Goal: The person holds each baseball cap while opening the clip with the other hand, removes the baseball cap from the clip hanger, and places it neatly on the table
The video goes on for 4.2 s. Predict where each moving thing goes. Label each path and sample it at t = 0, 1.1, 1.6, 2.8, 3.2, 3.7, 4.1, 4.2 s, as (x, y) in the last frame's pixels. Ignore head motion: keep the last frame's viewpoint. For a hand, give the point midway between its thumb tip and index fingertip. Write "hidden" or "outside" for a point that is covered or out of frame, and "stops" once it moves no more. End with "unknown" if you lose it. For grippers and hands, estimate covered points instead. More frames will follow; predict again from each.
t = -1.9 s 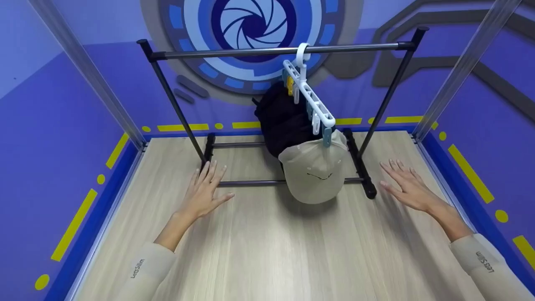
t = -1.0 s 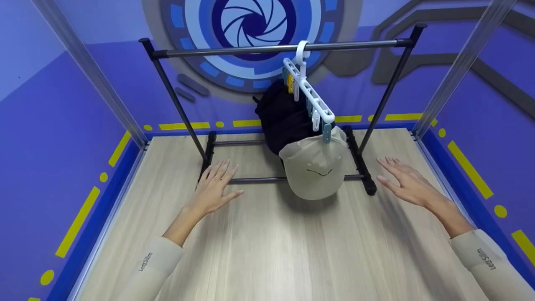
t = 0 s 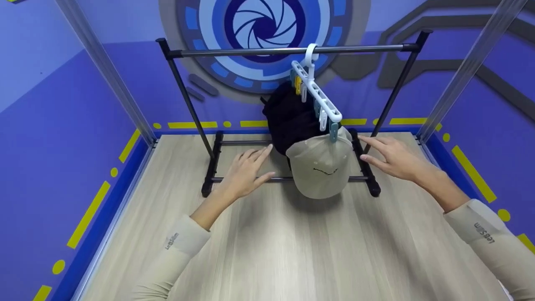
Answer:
beige baseball cap: (320, 166) (320, 166) (325, 168) (325, 175) (324, 177) (319, 182) stops
left hand: (276, 162) (313, 151) (325, 147) (331, 144) (330, 147) (331, 153) (332, 157) (332, 158)
right hand: (363, 151) (341, 137) (337, 130) stops

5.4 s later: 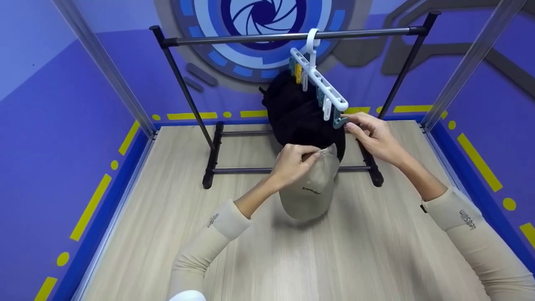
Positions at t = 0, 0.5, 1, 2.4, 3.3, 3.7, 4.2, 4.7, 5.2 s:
beige baseball cap: (308, 185) (302, 189) (287, 197) (254, 212) (234, 200) (233, 200) (234, 201) (239, 205) (239, 205)
left hand: (324, 157) (308, 165) (289, 175) (236, 185) (209, 181) (205, 182) (215, 171) (255, 153) (300, 138)
right hand: (347, 126) (354, 133) (358, 141) (370, 152) (373, 154) (373, 155) (373, 150) (364, 138) (348, 121)

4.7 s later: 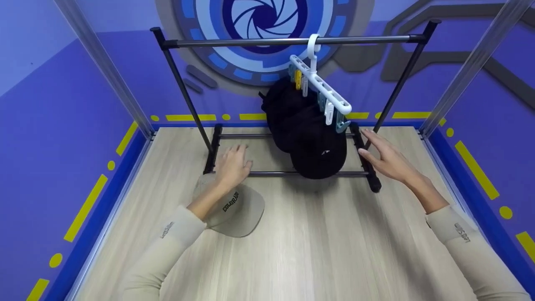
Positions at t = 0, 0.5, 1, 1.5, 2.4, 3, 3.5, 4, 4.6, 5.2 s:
black baseball cap with small white emblem: (318, 148) (318, 148) (318, 148) (319, 152) (321, 151) (319, 153) (316, 154) (310, 160) (308, 165) (307, 170)
left hand: (253, 157) (299, 143) (315, 128) (320, 126) (325, 124) (322, 126) (322, 127) (325, 136) (323, 140) (324, 144)
right hand: (362, 144) (347, 126) (336, 129) (337, 123) (328, 110) (325, 111) (325, 110) (327, 109) (329, 115) (334, 112)

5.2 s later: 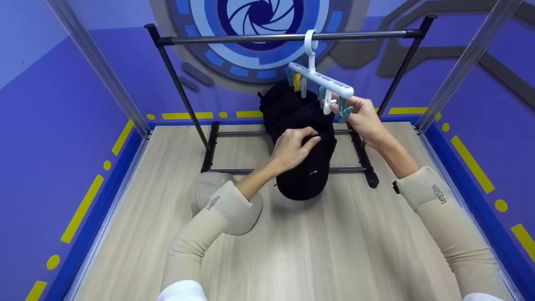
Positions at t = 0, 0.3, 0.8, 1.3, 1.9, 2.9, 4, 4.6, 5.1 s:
black baseball cap with small white emblem: (305, 166) (305, 169) (299, 175) (295, 183) (291, 187) (272, 196) (260, 200) (255, 201) (253, 202)
left hand: (322, 141) (323, 144) (319, 147) (313, 155) (309, 163) (276, 170) (242, 179) (234, 183) (229, 184)
right hand: (331, 108) (335, 113) (349, 119) (360, 130) (362, 138) (364, 147) (364, 157) (372, 158) (372, 160)

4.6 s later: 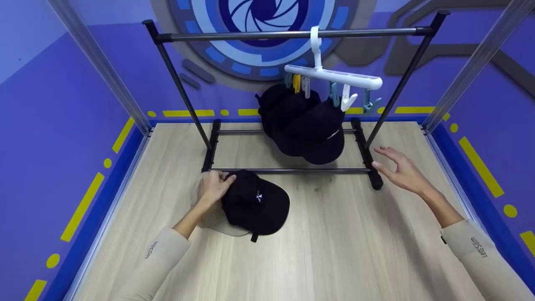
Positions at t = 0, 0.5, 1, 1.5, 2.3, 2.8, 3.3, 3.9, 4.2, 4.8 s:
left hand: (234, 183) (230, 185) (229, 185) (234, 172) (272, 156) (290, 154) (307, 139) (326, 118) (329, 112) (324, 113)
right hand: (376, 161) (376, 163) (379, 163) (380, 162) (368, 157) (366, 142) (354, 131) (356, 104) (349, 92) (341, 89)

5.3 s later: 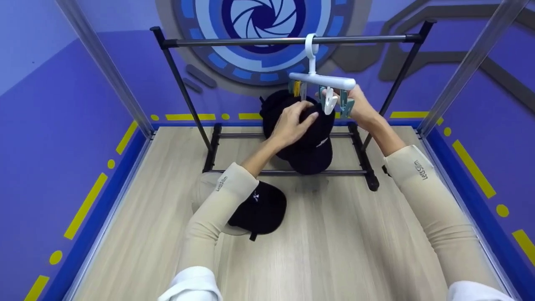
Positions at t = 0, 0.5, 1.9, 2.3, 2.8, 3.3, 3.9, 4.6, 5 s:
black baseball cap with white lettering: (311, 140) (307, 140) (306, 143) (307, 143) (308, 144) (309, 144) (308, 147) (306, 152) (303, 155)
left hand: (318, 114) (316, 114) (316, 115) (317, 116) (319, 117) (319, 118) (317, 119) (319, 128) (317, 130)

